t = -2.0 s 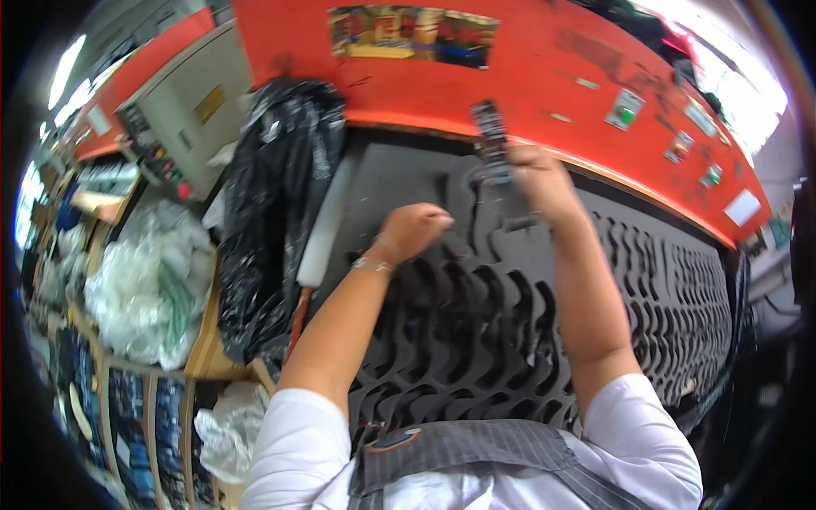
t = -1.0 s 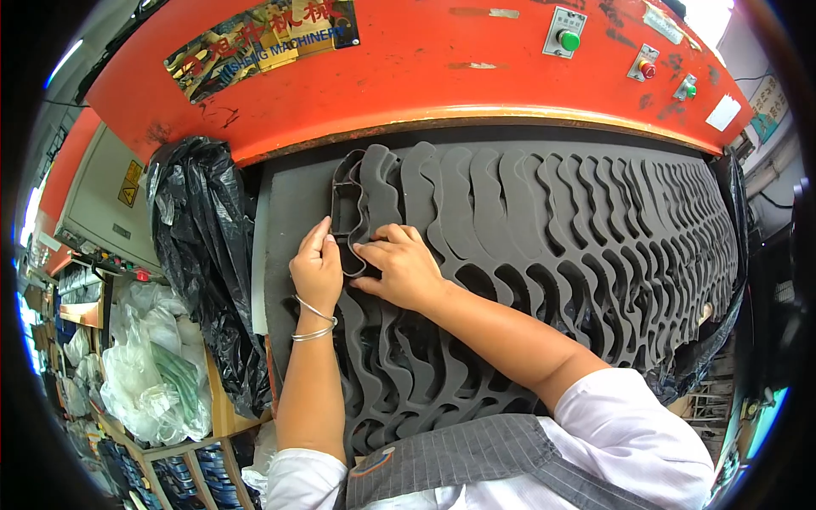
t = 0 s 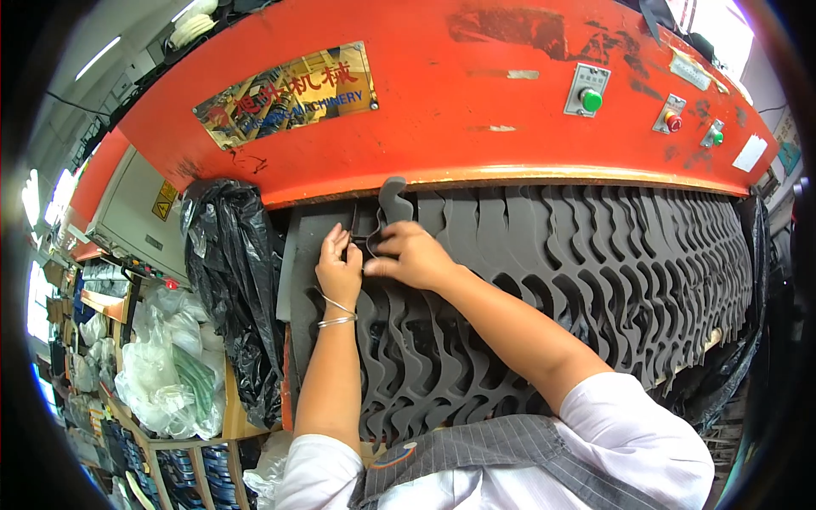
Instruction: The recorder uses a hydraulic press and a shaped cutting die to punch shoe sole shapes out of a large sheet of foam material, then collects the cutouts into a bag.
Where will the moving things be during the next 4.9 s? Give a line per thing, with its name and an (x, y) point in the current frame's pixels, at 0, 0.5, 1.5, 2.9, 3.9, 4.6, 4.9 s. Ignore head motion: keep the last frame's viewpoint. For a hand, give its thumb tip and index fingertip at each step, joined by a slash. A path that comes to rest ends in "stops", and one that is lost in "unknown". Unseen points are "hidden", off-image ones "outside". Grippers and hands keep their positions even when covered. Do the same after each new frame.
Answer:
curved gray foam cutout: (395, 210) (476, 221) (493, 385) stops
large perforated gray foam sheet: (510, 287) (510, 287) (510, 287) (494, 279) (476, 286) (513, 296) (513, 296)
left hand: (351, 243)/(339, 224) (362, 238)/(351, 221) (429, 207)/(420, 200) (523, 375)/(500, 348) (521, 366)/(516, 358) (438, 326)/(423, 299) (443, 327)/(430, 298)
right hand: (376, 262)/(385, 240) (469, 237)/(467, 213) (648, 219)/(652, 177) (586, 281)/(591, 260) (533, 352)/(533, 349) (449, 279)/(454, 266) (456, 285)/(459, 275)

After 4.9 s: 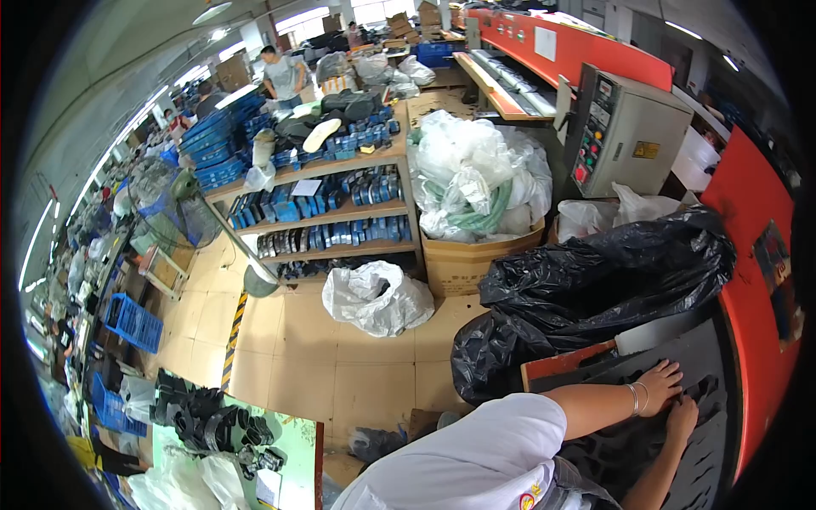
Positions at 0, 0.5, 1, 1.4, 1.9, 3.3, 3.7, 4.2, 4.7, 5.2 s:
sole-shaped metal cutting die: hidden hidden (720, 421) (670, 343) (642, 345) (696, 312) (710, 320) hidden hidden hidden
thick stack of curved gray foam cutouts: hidden hidden hidden (660, 350) (628, 323) (676, 305) (692, 292) hidden hidden (630, 446)
left hand: (669, 404)/(679, 388) (667, 408)/(679, 390) (705, 384)/(709, 404) (665, 367)/(665, 347) (613, 332)/(624, 311) (682, 308)/(683, 304) (701, 296)/(699, 296) unknown
right hand: (677, 403)/(680, 402) (702, 398)/(702, 402) (695, 480)/(697, 474) (627, 402)/(659, 372) (629, 396)/(635, 384) (667, 333)/(682, 322) (694, 345)/(715, 328) unknown

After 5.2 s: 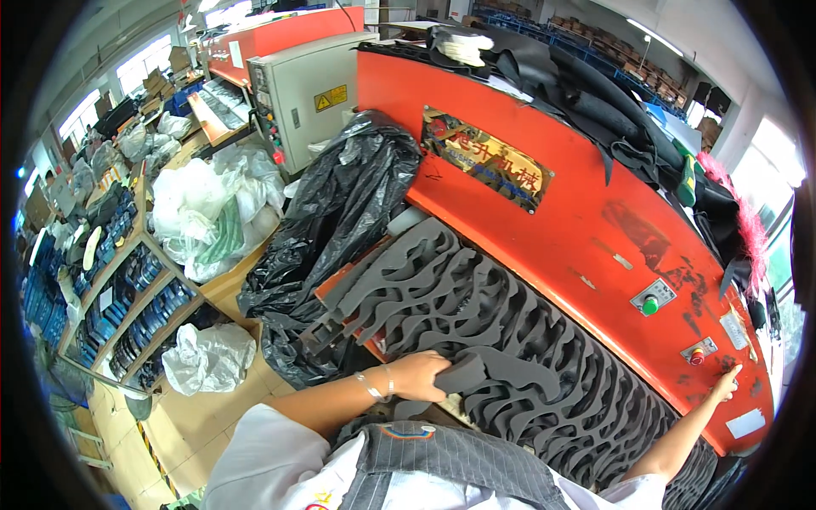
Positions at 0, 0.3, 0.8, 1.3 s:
thick stack of curved gray foam cutouts: (453, 380) (468, 382) (480, 370) hidden
large perforated gray foam sheet: (529, 363) (529, 363) (512, 356) (486, 346)
left hand: (442, 396)/(444, 375) (453, 400)/(450, 379) (466, 395)/(460, 374) (434, 432)/(440, 413)
right hand: (742, 363)/(735, 383) (730, 297)/(738, 295) (480, 231)/(482, 228) (469, 271)/(474, 271)

